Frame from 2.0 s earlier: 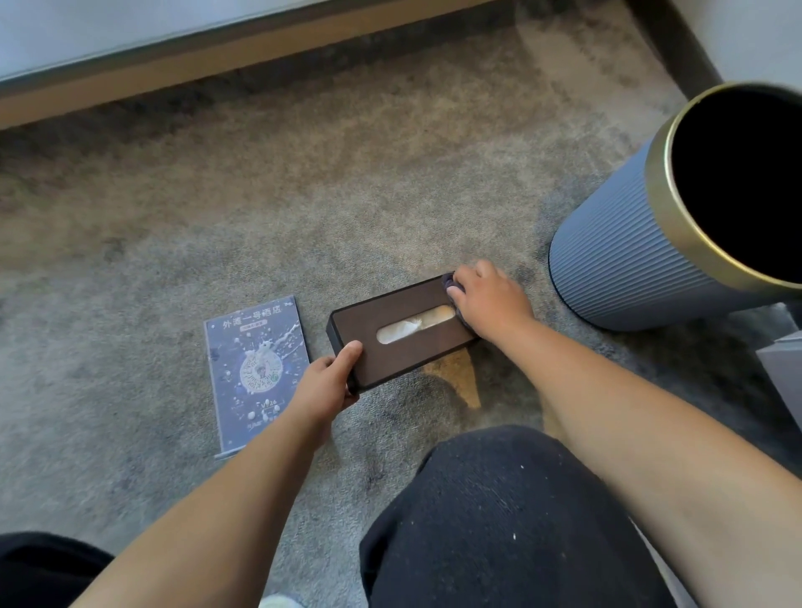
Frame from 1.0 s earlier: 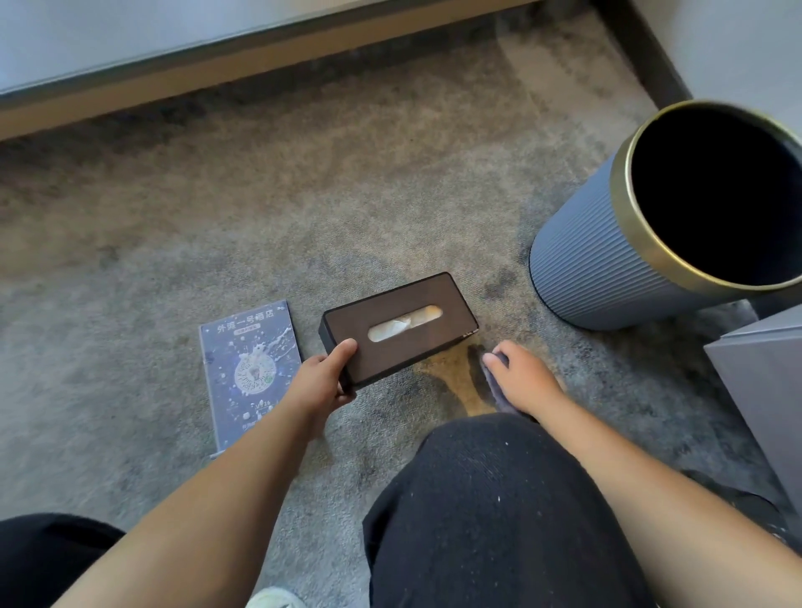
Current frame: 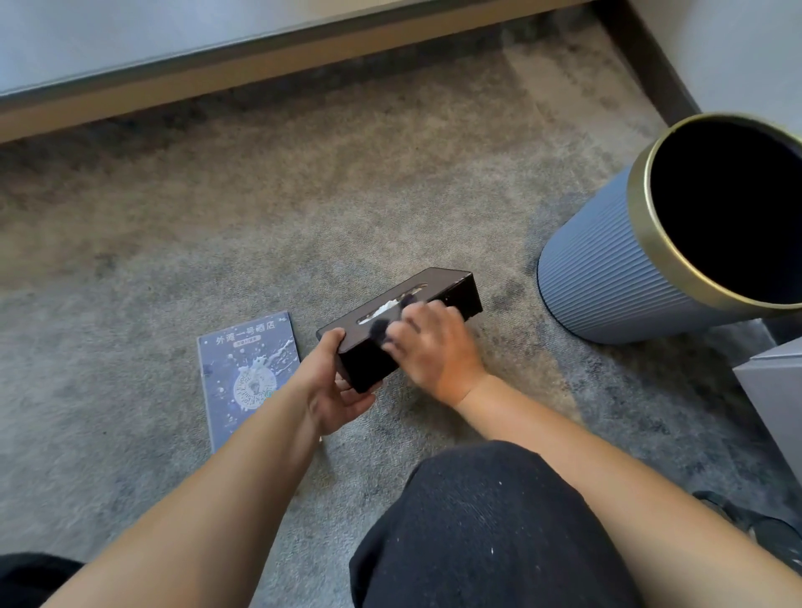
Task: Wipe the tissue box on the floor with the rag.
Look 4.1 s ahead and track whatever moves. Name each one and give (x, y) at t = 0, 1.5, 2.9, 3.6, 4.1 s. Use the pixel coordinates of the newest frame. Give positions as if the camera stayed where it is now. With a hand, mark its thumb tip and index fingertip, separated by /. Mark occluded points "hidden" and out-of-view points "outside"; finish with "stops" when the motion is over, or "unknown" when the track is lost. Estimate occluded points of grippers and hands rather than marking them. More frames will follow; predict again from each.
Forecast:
brown tissue box: (395, 321) (396, 329) (422, 346) hidden hidden
dark gray rag: (386, 326) (430, 301) (551, 421) hidden hidden
left hand: (348, 332)/(369, 362) (352, 331)/(365, 354) (346, 350)/(358, 365) unknown
right hand: (388, 341)/(400, 330) (431, 302)/(442, 301) (524, 379)/(527, 392) unknown

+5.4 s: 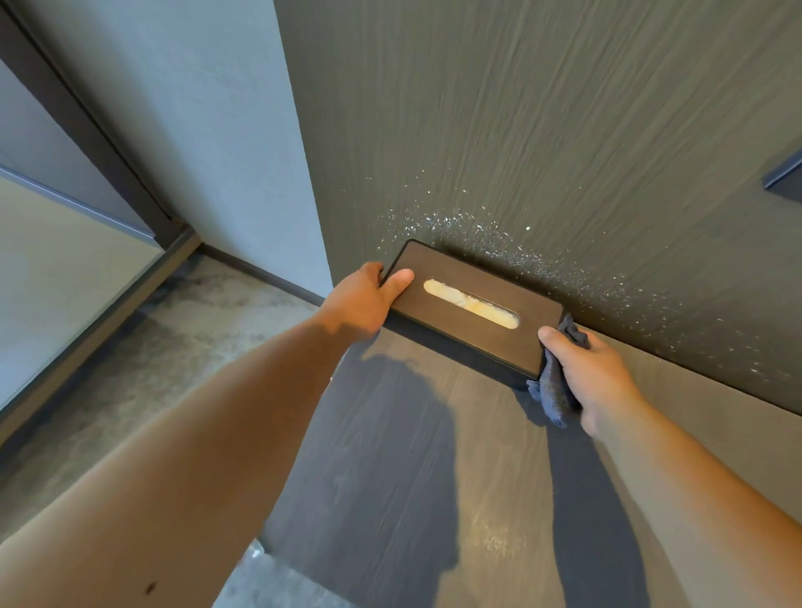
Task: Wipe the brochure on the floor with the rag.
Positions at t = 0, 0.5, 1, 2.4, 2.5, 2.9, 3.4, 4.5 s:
brown tissue box: (471, 311) (373, 359) hidden hidden hidden hidden hidden hidden
dark gray rag: (556, 379) (260, 603) outside (199, 579) (181, 593) outside (168, 559) outside
left hand: (407, 266)/(388, 277) outside outside outside outside outside outside outside
right hand: (542, 325)/(542, 336) (225, 594)/(241, 589) outside (183, 564)/(179, 562) (163, 581)/(157, 579) outside (175, 556)/(176, 545) outside

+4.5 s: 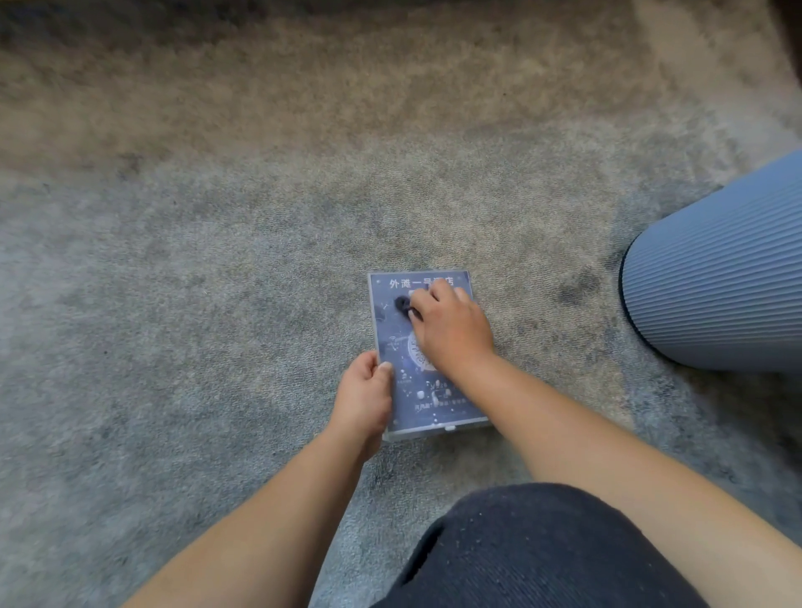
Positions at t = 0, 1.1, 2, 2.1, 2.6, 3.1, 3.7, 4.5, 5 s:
dark gray rag: (405, 306) (439, 333) (414, 360) (441, 352) (422, 354) (494, 313) (436, 374) (458, 338) (455, 312)
right hand: (411, 312)/(418, 305) (439, 342)/(446, 340) (418, 377)/(427, 372) (445, 364)/(453, 359) (425, 367)/(430, 363) (498, 311)/(505, 310) (437, 381)/(444, 376) (459, 344)/(467, 337) (454, 317)/(460, 311)

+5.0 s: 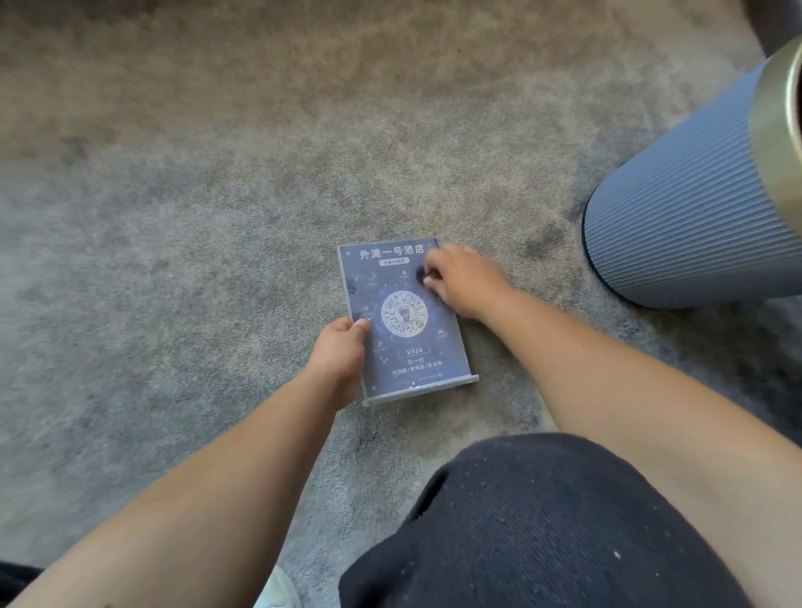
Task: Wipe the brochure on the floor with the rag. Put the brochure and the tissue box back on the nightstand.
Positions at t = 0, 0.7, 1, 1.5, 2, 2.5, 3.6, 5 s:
blue brochure in acrylic stand: (403, 318) (404, 313) (403, 320) (407, 320) (406, 318) (411, 321) (465, 197) hidden
dark gray rag: (425, 275) (375, 385) (402, 387) (502, 361) (383, 392) (500, 342) (637, 376) hidden
left hand: (364, 322)/(379, 323) (365, 327)/(380, 327) (365, 332)/(378, 332) (366, 326)/(381, 326) (368, 327)/(381, 327) (372, 330)/(388, 328) (361, 185)/(401, 200) unknown
right hand: (423, 280)/(429, 274) (371, 384)/(377, 377) (391, 389)/(396, 384) (484, 354)/(496, 360) (390, 405)/(400, 398) (499, 342)/(500, 344) (560, 262)/(548, 284) unknown

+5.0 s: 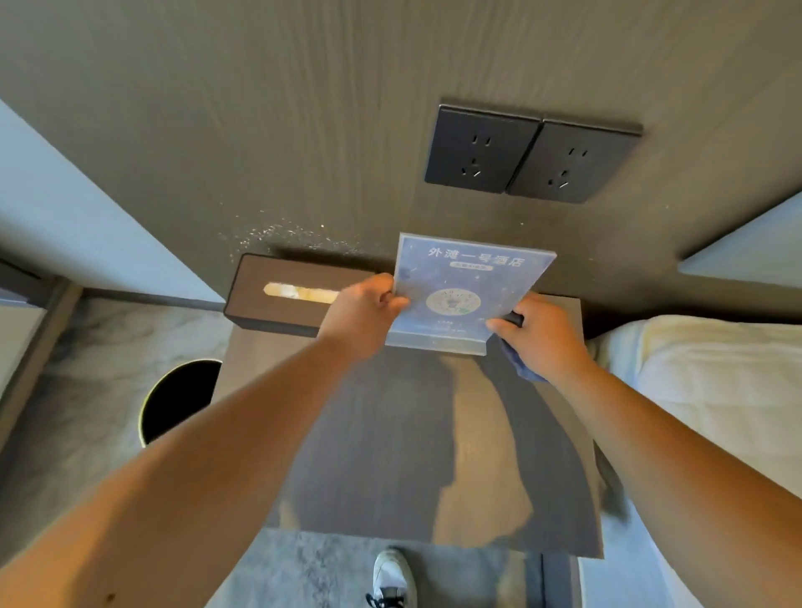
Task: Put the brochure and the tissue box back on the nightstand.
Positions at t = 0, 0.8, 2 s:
blue brochure in acrylic stand: (459, 296) (442, 286) (442, 281)
dark gray rag: (519, 352) (485, 334) (473, 469)
left hand: (400, 301)/(391, 309) (393, 282)/(387, 288) (330, 502)/(314, 451)
right hand: (492, 319)/(491, 308) (476, 301)/(476, 296) (476, 482)/(484, 476)

